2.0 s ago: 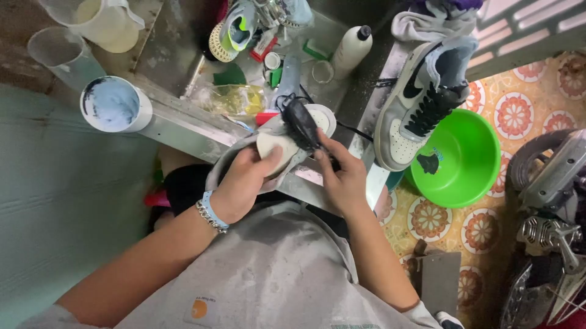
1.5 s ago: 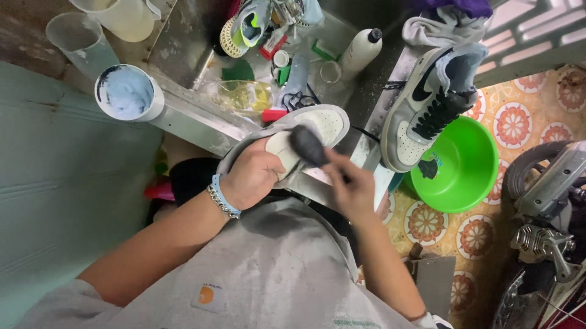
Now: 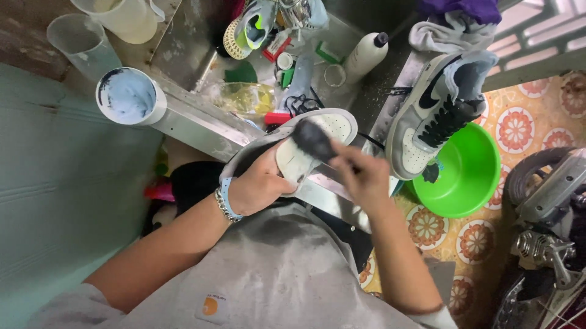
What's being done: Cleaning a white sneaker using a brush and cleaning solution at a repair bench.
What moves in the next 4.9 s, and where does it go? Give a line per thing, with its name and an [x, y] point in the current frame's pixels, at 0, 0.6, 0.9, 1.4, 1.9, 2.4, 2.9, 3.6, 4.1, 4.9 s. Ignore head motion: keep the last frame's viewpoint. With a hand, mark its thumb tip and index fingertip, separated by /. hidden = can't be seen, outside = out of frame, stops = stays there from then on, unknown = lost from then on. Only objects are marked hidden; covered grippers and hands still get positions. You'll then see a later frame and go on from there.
white and grey unlaced sneaker: [291, 151] [290, 149] [293, 145] [290, 147] [292, 143] [294, 142] [291, 143] [292, 146] [289, 145] [231, 133]
black handled brush: [316, 143] [306, 156] [298, 164] [329, 144] [329, 150] [295, 180] [308, 154] [284, 178] [333, 144] [260, 70]
left hand: [298, 185]/[313, 135] [298, 186]/[311, 138] [295, 190]/[309, 146] [297, 167]/[308, 132] [278, 131]/[302, 126] [281, 131]/[307, 126] [278, 131]/[307, 125] [274, 128]/[307, 122] [268, 125]/[301, 119] [225, 139]/[231, 128]
right hand: [330, 161]/[331, 148] [326, 174]/[324, 163] [317, 182]/[317, 176] [340, 162]/[342, 153] [340, 169]/[342, 164] [313, 193]/[314, 180] [323, 168]/[325, 161] [304, 192]/[309, 188] [350, 164]/[350, 148] [268, 97]/[274, 78]

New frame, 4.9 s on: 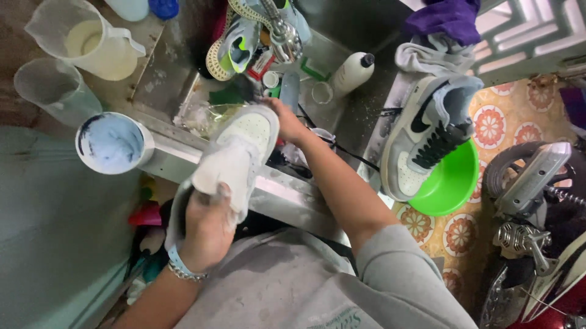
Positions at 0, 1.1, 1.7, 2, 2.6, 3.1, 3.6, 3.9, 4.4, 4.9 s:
white and grey unlaced sneaker: [229, 169] [242, 178] [245, 179] [297, 175] [304, 165] [304, 180] [302, 163] [304, 170] [301, 181] [300, 194]
black handled brush: [249, 91] [211, 88] stops
red scrub brush: hidden [309, 148] [323, 144] [357, 166] [288, 218] [330, 175] [286, 231] [294, 221] [324, 169] [312, 183]
left hand: [223, 177]/[228, 163] [253, 180]/[254, 164] [230, 169]/[262, 158] [287, 157]/[319, 148] [285, 161]/[314, 164] [292, 154]/[327, 164] [278, 166]/[304, 171] [287, 165]/[317, 172] [290, 163]/[326, 162] [315, 204]/[322, 190]
right hand: [259, 118]/[263, 97] [302, 159]/[314, 143] [327, 165]/[328, 136] [375, 157]/[351, 159] [293, 195]/[301, 203] [342, 154]/[348, 167] [286, 207]/[300, 215] [300, 198]/[308, 207] [333, 146]/[340, 158] [316, 153]/[330, 173]

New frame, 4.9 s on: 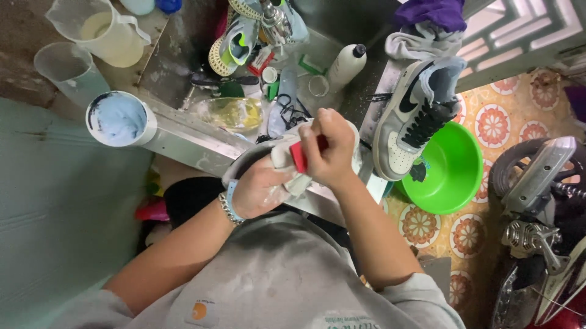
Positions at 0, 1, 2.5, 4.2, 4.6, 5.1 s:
white and grey unlaced sneaker: [286, 160] [285, 157] [261, 155] [283, 155] [257, 145] [252, 146]
red scrub brush: [300, 155] [287, 172] hidden hidden [363, 134] [332, 141]
left hand: [301, 170]/[306, 156] [302, 192]/[304, 157] [261, 184]/[219, 131] [261, 202]/[261, 146] [250, 192]/[239, 150] [249, 189]/[232, 148]
right hand: [302, 125]/[317, 145] [297, 142]/[306, 163] [303, 147]/[305, 142] unknown

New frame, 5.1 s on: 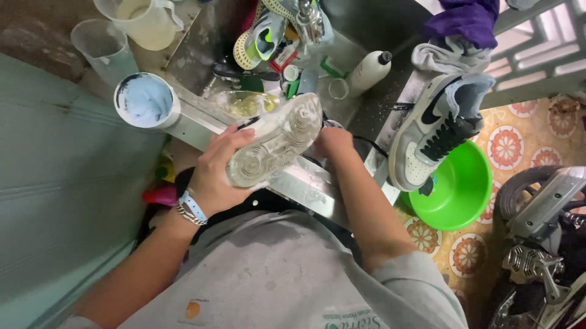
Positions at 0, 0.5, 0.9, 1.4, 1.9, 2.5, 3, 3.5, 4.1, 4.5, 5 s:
white and grey unlaced sneaker: [274, 140] [304, 145] [304, 139] [305, 143] [305, 145] [304, 144] [304, 147] [300, 148] [303, 147] [309, 142] [298, 151]
red scrub brush: [353, 143] [323, 146] [301, 156] [315, 143] [327, 137] [305, 148] [330, 133] [315, 146] [340, 150] [304, 172] [314, 159]
left hand: [266, 182]/[254, 139] [301, 183]/[297, 140] [293, 179]/[294, 143] [293, 178]/[294, 145] [295, 180]/[294, 145] [293, 178]/[292, 145] [296, 174]/[293, 143] [297, 176]/[292, 143] [301, 173]/[292, 140] [300, 171]/[292, 141] [294, 174]/[286, 143]
right hand: [318, 146]/[323, 141] [311, 157]/[318, 139] [297, 165]/[301, 153] [303, 158]/[308, 143] [308, 151]/[313, 139] [302, 162]/[302, 145] [311, 147]/[313, 131] [303, 168]/[302, 153] [318, 157]/[323, 149] [300, 175]/[304, 164] [303, 165]/[307, 154]

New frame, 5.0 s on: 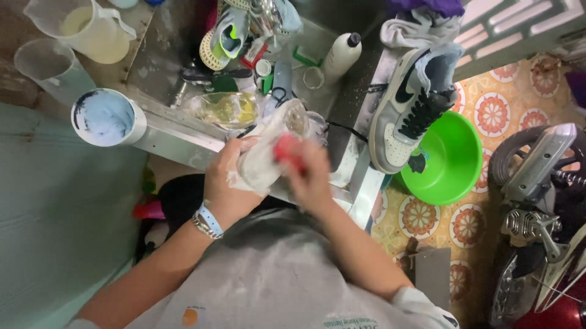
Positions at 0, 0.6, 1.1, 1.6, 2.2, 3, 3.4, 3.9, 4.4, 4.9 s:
white and grey unlaced sneaker: [270, 146] [243, 141] [227, 140] [224, 140] [222, 153] [247, 172] [252, 172] stops
red scrub brush: [289, 153] [272, 153] [251, 91] [251, 73] stops
green scrub brush: [266, 84] [266, 84] [268, 76] [269, 69] [285, 91] [314, 133] [318, 130] [347, 107] [313, 129] [292, 139]
left hand: [270, 170]/[257, 140] [241, 175]/[229, 137] [220, 183]/[204, 142] [215, 183]/[200, 140] [205, 201]/[176, 154] [234, 218]/[208, 171] [236, 219]/[220, 169] [231, 216]/[217, 165] [238, 217]/[221, 168] [236, 216]/[222, 167]
right hand: [278, 160]/[282, 149] [272, 159]/[274, 146] [268, 81]/[261, 71] [266, 66]/[274, 53] [303, 139]/[306, 134] [308, 135]/[311, 118] [309, 132]/[312, 120] [349, 123]/[337, 102] [297, 140]/[299, 132] [285, 149]/[284, 133]

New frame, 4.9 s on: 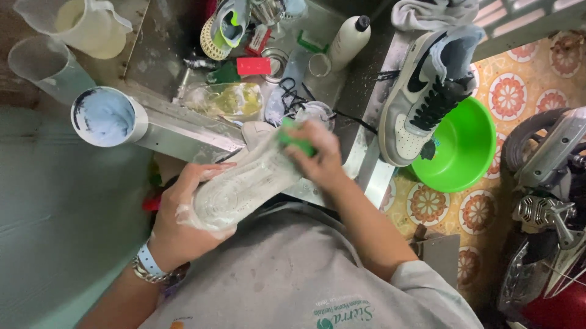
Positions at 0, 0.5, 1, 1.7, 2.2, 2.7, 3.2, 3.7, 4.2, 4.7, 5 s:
green scrub brush: [295, 137] [285, 150] [310, 116] [292, 156] [310, 152] [326, 144] [324, 147] [308, 169] [307, 155] [318, 120] [319, 116]
right hand: [287, 149]/[286, 131] [276, 153]/[278, 138] [291, 133]/[293, 119] [288, 161]/[292, 148] [300, 159]/[307, 147] [309, 155]/[313, 144] [304, 155]/[310, 144] [293, 178]/[298, 163] [293, 164]/[300, 151] [302, 124]/[310, 118] [301, 120]/[309, 114]

